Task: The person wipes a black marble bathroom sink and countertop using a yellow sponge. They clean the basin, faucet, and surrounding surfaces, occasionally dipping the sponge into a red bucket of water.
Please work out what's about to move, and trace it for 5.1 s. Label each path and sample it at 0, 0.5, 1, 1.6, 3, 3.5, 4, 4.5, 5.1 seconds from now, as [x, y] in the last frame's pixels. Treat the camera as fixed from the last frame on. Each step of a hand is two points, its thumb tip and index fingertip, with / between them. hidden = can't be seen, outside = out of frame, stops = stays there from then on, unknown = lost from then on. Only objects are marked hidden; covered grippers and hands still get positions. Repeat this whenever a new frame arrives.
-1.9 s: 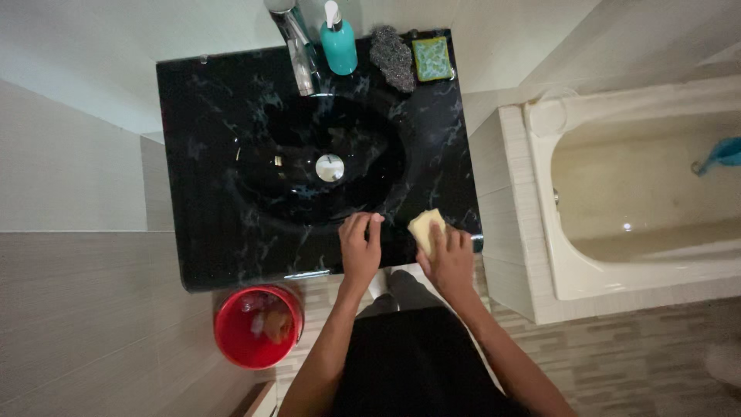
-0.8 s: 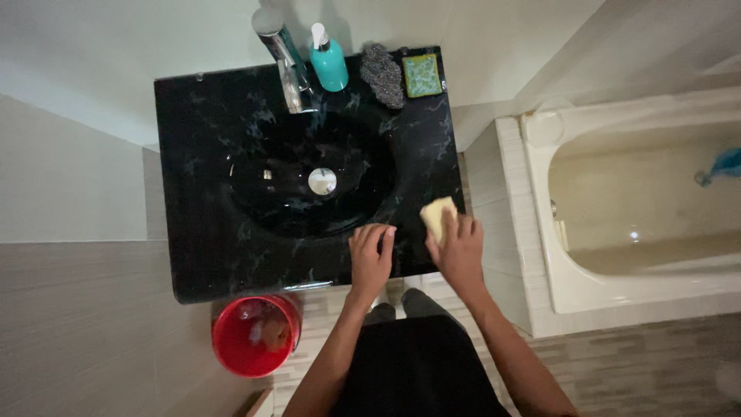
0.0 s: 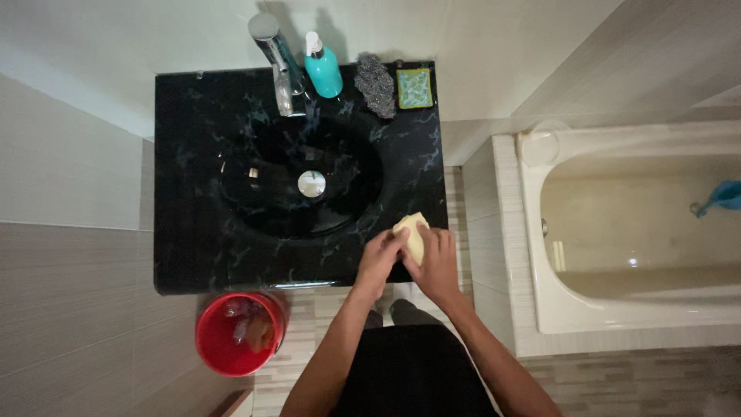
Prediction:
folded yellow cleaning cloth: [412, 234] [418, 221] [418, 204] [401, 215] [412, 207] [420, 246] [415, 232] [401, 209] [359, 257]
left hand: [405, 229]/[411, 234] [408, 218]/[411, 209] [381, 199]/[376, 200] [356, 207]/[356, 209] [334, 250]/[332, 249] [344, 254]/[343, 251] [356, 259]/[353, 255] [346, 279]/[342, 273] [313, 270]/[309, 264]
right hand: [403, 252]/[420, 225] [410, 240]/[424, 209] [413, 221]/[427, 190] [396, 231]/[410, 200] [399, 216]/[418, 195] [411, 261]/[428, 236] [408, 249]/[424, 220] [393, 223]/[405, 196] [360, 276]/[365, 244]

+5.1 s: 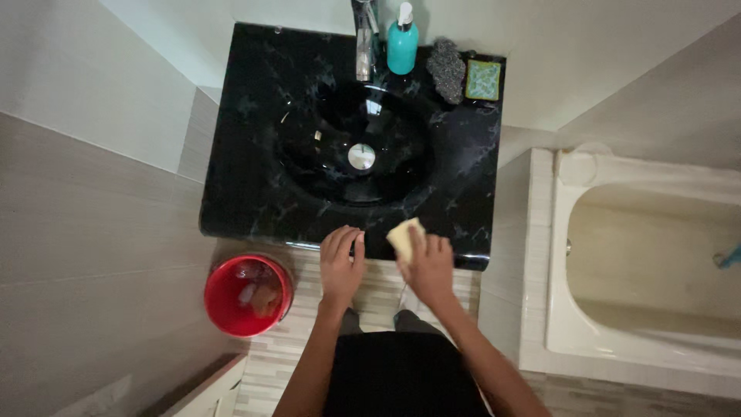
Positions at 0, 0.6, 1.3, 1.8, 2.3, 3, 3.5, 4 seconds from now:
folded yellow cleaning cloth: [405, 237] [341, 221] [478, 237] [411, 239] [470, 198] [373, 230] [364, 190] [361, 181]
left hand: [362, 238]/[358, 233] [308, 239]/[307, 233] [355, 244]/[355, 237] [378, 240]/[378, 233] [367, 242]/[366, 236] [324, 231]/[324, 225] [291, 210]/[291, 204] [284, 201]/[284, 197]
right hand: [401, 256]/[414, 225] [335, 236]/[351, 210] [461, 241]/[491, 229] [401, 254]/[423, 231] [457, 206]/[481, 186] [365, 247]/[379, 219] [359, 196]/[374, 186] [355, 192]/[376, 179]

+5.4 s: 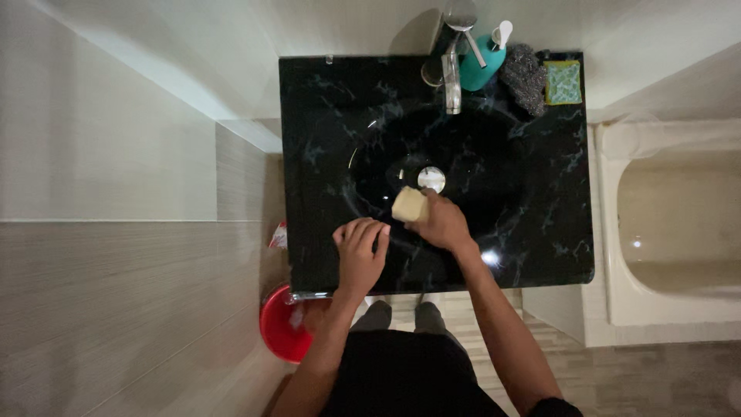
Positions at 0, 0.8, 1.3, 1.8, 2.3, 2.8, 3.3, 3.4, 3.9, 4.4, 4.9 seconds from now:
folded yellow cleaning cloth: [410, 205] [413, 196] [438, 205] [446, 204] [458, 202] [446, 199] [451, 195] [449, 196] [451, 194] [454, 197] [454, 201]
left hand: [388, 230]/[385, 225] [386, 227]/[383, 222] [379, 229]/[377, 226] [390, 225]/[386, 223] [448, 232]/[445, 224] [451, 244]/[449, 237] [411, 224]/[406, 223] [413, 227]/[408, 227] stops
right hand: [408, 227]/[424, 191] [419, 206]/[427, 185] [462, 209]/[440, 187] [470, 203]/[449, 184] [467, 236]/[470, 199] [437, 223]/[452, 191] [445, 203]/[459, 179] [445, 205]/[462, 176] [444, 196]/[455, 164] [459, 190]/[459, 169] [447, 196]/[458, 168]

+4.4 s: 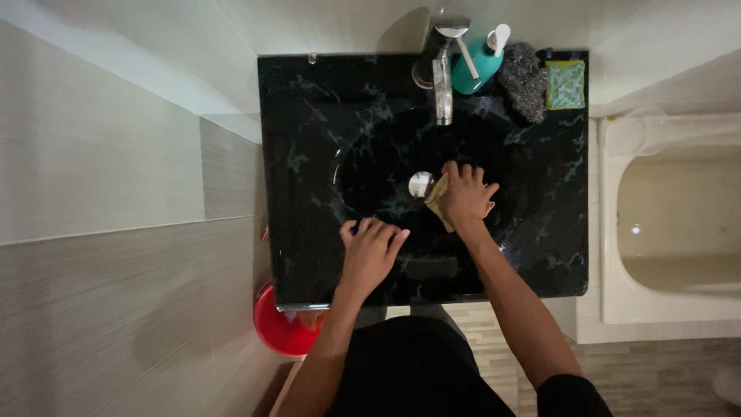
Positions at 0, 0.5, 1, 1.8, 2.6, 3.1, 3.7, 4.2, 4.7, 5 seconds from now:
folded yellow cleaning cloth: [442, 199] [442, 204] [451, 205] [425, 225] [403, 220] [390, 212] [394, 220] [397, 206] [406, 207] [406, 204]
left hand: [406, 235]/[398, 235] [404, 236]/[396, 237] [400, 239]/[394, 236] [445, 254]/[416, 208] [402, 237]/[390, 217] [393, 234]/[379, 207] [385, 237]/[379, 216] [383, 218]/[388, 195] [391, 220]/[398, 199] [400, 223]/[395, 194]
right hand: [448, 192]/[447, 171] [435, 198]/[446, 170] [444, 196]/[450, 166] [430, 215]/[440, 204] [425, 231]/[411, 206] [412, 223]/[402, 200] [411, 239]/[421, 213] [405, 232]/[410, 204] [411, 227]/[419, 212] [411, 222]/[420, 204]

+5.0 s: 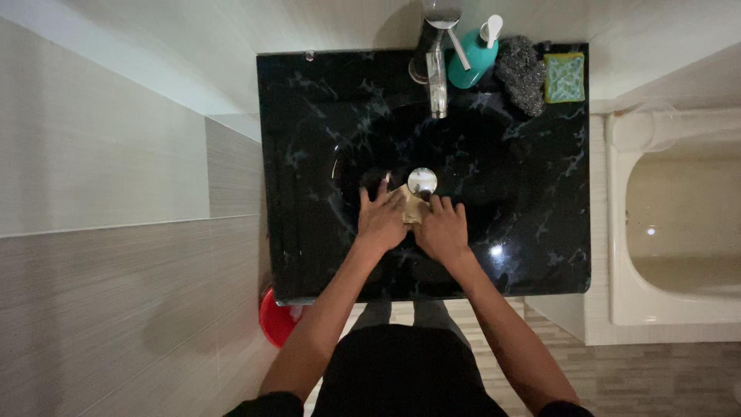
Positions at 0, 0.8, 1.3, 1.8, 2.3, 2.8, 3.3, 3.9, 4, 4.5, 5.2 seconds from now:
folded yellow cleaning cloth: [411, 206] [421, 218] [428, 212] [430, 207] [427, 210] [423, 211] [424, 219] [418, 216] [417, 215] [416, 211] [410, 214]
left hand: [405, 225]/[400, 197] [411, 232]/[404, 216] [421, 228]/[408, 200] [418, 222]/[407, 200] [411, 224]/[406, 201] [410, 221]/[405, 192] [411, 233]/[399, 217] [401, 228]/[396, 204] [401, 229]/[397, 199] [401, 216]/[397, 194] [400, 223]/[394, 194]
right hand: [416, 224]/[425, 206] [439, 230]/[432, 212] [448, 220]/[435, 196] [447, 220]/[442, 202] [443, 224]/[438, 205] [440, 216]/[438, 194] [442, 233]/[439, 225] [429, 232]/[430, 206] [432, 229]/[428, 203] [425, 229]/[431, 215] [422, 230]/[422, 210]

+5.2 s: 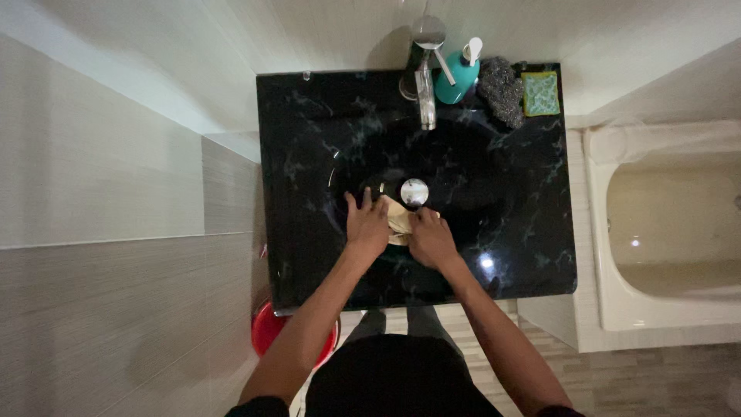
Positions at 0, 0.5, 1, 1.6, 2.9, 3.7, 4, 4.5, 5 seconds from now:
folded yellow cleaning cloth: [399, 221] [397, 217] [417, 218] [413, 208] [420, 214] [443, 180] [432, 168] [442, 208] [436, 182]
left hand: [390, 230]/[384, 202] [386, 223]/[383, 205] [397, 203]/[399, 204] [407, 214]/[391, 192] [417, 216]/[416, 215] [372, 224]/[367, 222] [375, 226]/[369, 223] [373, 226]/[367, 224] [366, 223]/[362, 231]
right hand: [412, 236]/[411, 216] [415, 233]/[410, 215] [436, 224]/[431, 200] [444, 207]/[445, 190] [417, 213]/[433, 187] [442, 196]/[440, 180] [443, 184]/[428, 167] [439, 226]/[444, 200] [438, 198]/[437, 175]

